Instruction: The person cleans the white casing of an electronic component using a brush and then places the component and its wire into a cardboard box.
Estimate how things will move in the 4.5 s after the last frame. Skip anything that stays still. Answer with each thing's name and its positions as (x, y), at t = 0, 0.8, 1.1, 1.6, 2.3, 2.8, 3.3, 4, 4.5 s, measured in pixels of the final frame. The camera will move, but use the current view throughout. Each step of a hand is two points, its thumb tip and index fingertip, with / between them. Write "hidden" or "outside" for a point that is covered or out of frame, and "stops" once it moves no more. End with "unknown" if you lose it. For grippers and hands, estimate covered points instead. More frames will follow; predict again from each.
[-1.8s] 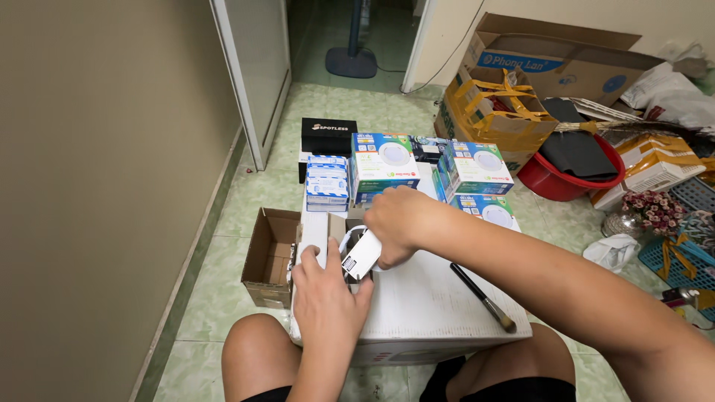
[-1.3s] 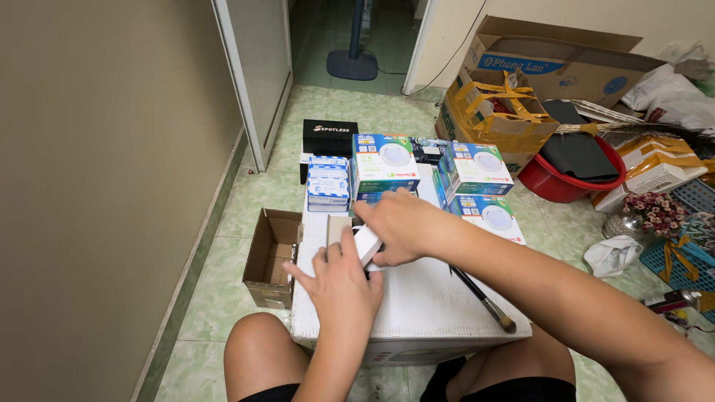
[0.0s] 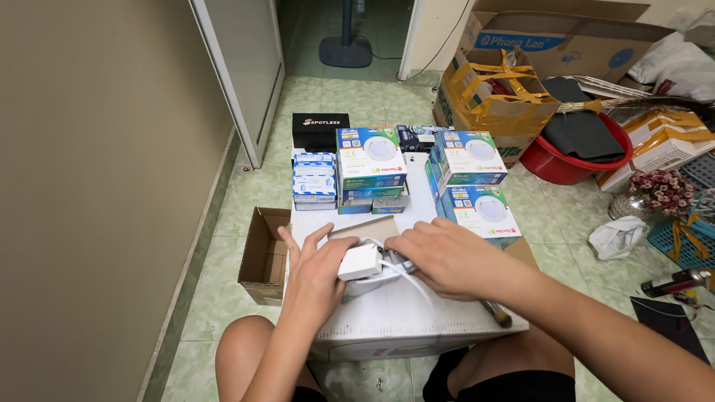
blue and white downlight box: (369, 262) (374, 259) (367, 269) (377, 269) (386, 262) (384, 270) (378, 273) (375, 263) (381, 261)
white LED driver with wire: (360, 262) (330, 244) (296, 258) (312, 243) (342, 288) (358, 320) stops
left hand: (342, 269)/(356, 243) (352, 241)/(341, 230) (330, 239)/(316, 223) (356, 233)/(338, 214) (354, 257)/(351, 252) (358, 272)/(347, 269) (363, 284)/(361, 264) (356, 285)/(355, 259) (360, 286)/(361, 254)
right hand: (407, 268)/(398, 253) (416, 256)/(379, 232) (406, 261)/(377, 247) (400, 268)/(408, 263) (400, 265)/(401, 263) (414, 272)/(399, 271) (407, 263)/(396, 266) (415, 257)/(401, 256) (429, 248)/(409, 250)

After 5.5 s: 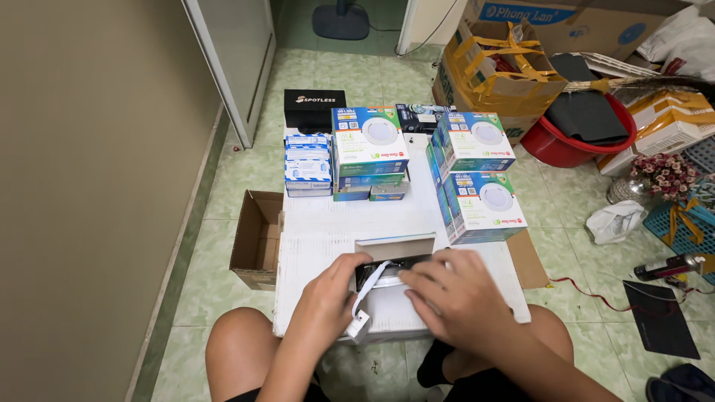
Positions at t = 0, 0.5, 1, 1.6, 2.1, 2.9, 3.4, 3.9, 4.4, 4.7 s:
blue and white downlight box: (391, 279) (395, 285) (397, 281) (394, 283) (391, 277) (395, 267) (395, 275) (392, 267) (390, 259) (390, 257)
white LED driver with wire: (359, 326) (359, 326) (359, 326) (359, 326) (359, 326) (388, 330) (442, 274) (437, 251) (455, 257) (463, 265)
left hand: (344, 299)/(368, 263) (346, 307)/(366, 271) (345, 309)/(368, 273) (341, 310)/(374, 274) (359, 296)/(370, 259) (367, 299)/(374, 267) (366, 301)/(374, 268) (368, 295)/(372, 263) stops
right hand: (410, 290)/(402, 276) (428, 302)/(421, 298) (411, 303)/(407, 282) (431, 305)/(402, 294) (409, 294)/(394, 289) (386, 341)/(385, 313) (448, 291)/(442, 253) (442, 266)/(440, 228) (460, 235)/(447, 227) (494, 269)/(451, 234)

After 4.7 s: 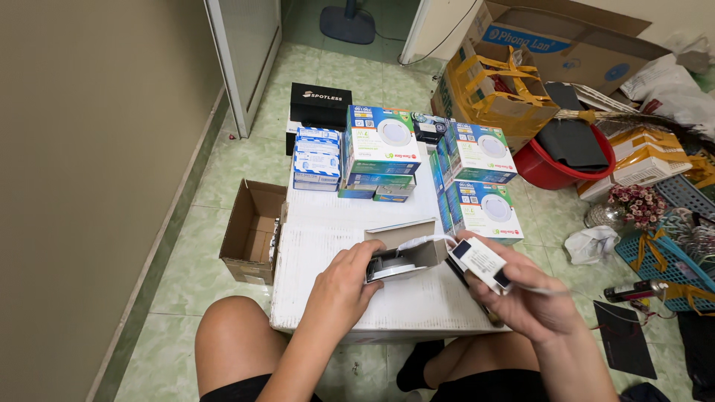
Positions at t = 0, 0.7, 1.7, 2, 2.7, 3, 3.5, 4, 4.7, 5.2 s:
blue and white downlight box: (400, 255) (398, 271) (397, 275) (399, 274) (399, 271) (399, 271) (402, 272) (403, 272) (403, 273) (404, 279)
round white LED downlight: (391, 267) (393, 258) (382, 255) (385, 254) (393, 256) (394, 256) (397, 257) (395, 258) (394, 257) (394, 264)
white LED driver with wire: (481, 265) (435, 255) (405, 238) (414, 236) (435, 252) (434, 251) (436, 258) (429, 262) (430, 264) (440, 274)
left hand: (377, 288)/(381, 253) (376, 281)/(387, 239) (379, 278)/(390, 237) (377, 278)/(388, 241) (374, 276)/(386, 240) (375, 277)/(387, 240) (377, 277)/(392, 240) stops
right hand: (508, 271)/(463, 237) (445, 263)/(410, 224) (417, 228)/(395, 221) (432, 221)/(409, 220) (457, 234)/(440, 234) (471, 230)/(446, 228) (427, 262)/(436, 243) (439, 269)/(449, 255) (432, 279)/(435, 261) (450, 283)/(437, 276)

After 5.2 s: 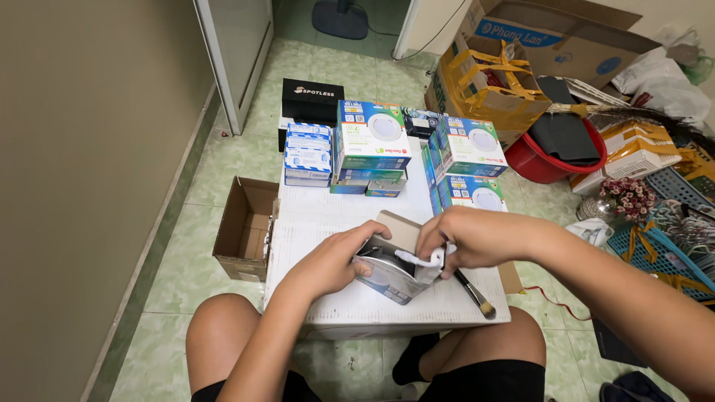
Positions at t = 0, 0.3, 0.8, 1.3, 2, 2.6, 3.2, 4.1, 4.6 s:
blue and white downlight box: (394, 274) (397, 273) (395, 264) (394, 257) (393, 259) (397, 258) (395, 259) (405, 270) (389, 272)
round white LED downlight: (384, 259) (386, 256) (386, 254) (389, 250) (390, 250) hidden hidden (397, 277) hidden
white LED driver with wire: (429, 268) (437, 271) (429, 253) (422, 246) hidden hidden hidden hidden hidden
left hand: (371, 274)/(385, 239) (369, 275)/(385, 241) (373, 272)/(384, 233) (374, 269)/(378, 231) (374, 270)/(380, 233) (375, 258)/(391, 242) (384, 259)/(386, 248) (377, 297)/(373, 264) (368, 262)/(366, 249)
right hand: (439, 277)/(427, 271) (445, 280)/(423, 281) (435, 266)/(422, 251) (433, 258)/(435, 247) (424, 257)/(424, 256) (409, 257)/(397, 241) (415, 261)/(408, 261) (419, 280)/(422, 284) (432, 281)/(430, 283)

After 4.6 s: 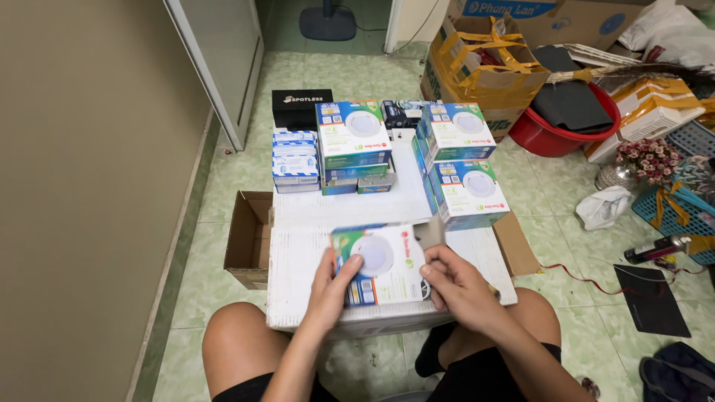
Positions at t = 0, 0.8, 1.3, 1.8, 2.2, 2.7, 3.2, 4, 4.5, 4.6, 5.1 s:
blue and white downlight box: (380, 265) (379, 276) (398, 269) (397, 278) (405, 287) (352, 275) (382, 301) (398, 293) (402, 293) (401, 290) (395, 291)
round white LED downlight: hidden hidden hidden (435, 263) (467, 254) (507, 242) (449, 237) (404, 238) stops
white LED driver with wire: hidden hidden hidden hidden hidden (479, 294) (427, 271) (406, 266) stops
left hand: (356, 257)/(356, 245) (338, 255)/(341, 238) (384, 254)/(356, 238) (343, 247)/(357, 231) (403, 327)/(394, 238) (362, 315)/(307, 235) (391, 325)/(334, 247) (406, 314)/(373, 266) (410, 315)/(399, 285) (409, 312)/(401, 282) (408, 309)/(385, 282)
right hand: (423, 269)/(422, 271) (422, 279)/(414, 258) (445, 280)/(441, 261) (439, 285)/(435, 283) (431, 286)/(425, 285) (548, 251)/(545, 247) (486, 250)/(484, 243) (432, 337)/(401, 305) (392, 307)/(371, 295) (390, 302)/(369, 291) (390, 298)/(371, 285)

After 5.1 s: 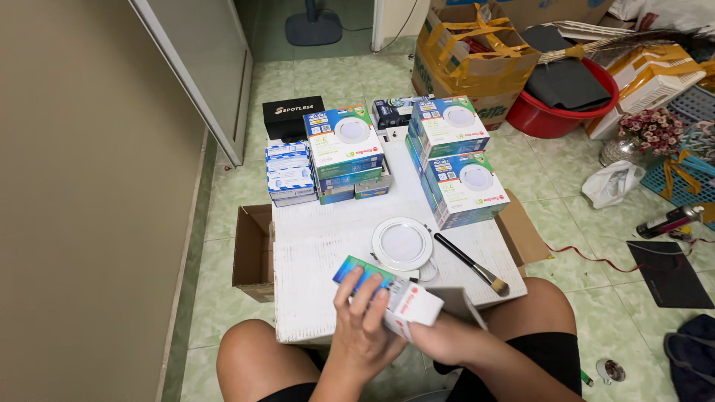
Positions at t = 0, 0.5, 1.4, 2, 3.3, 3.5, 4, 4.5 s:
blue and white downlight box: (397, 301) (398, 297) (390, 290) (376, 290) (335, 299) (324, 288) (323, 258) (340, 267)
round white LED downlight: (401, 243) (401, 243) (401, 243) (401, 243) (397, 232) (408, 220) (398, 222) (354, 261)
white LED driver with wire: (408, 275) (408, 275) (408, 275) (408, 275) (408, 275) (397, 266) (397, 257) (376, 296)
left hand: (412, 317)/(385, 294) (398, 308)/(393, 291) (403, 307)/(384, 281) (398, 316)/(362, 284) (360, 311)/(272, 284) (353, 301)/(262, 277) (343, 284)/(275, 252) (354, 292)/(296, 253)
right hand: (393, 308)/(374, 296) (420, 325)/(412, 320) (404, 319)/(398, 324) (377, 296)/(352, 286) (413, 228)/(421, 236) (431, 215)/(433, 220) (432, 224)/(447, 230) (359, 260)/(373, 258)

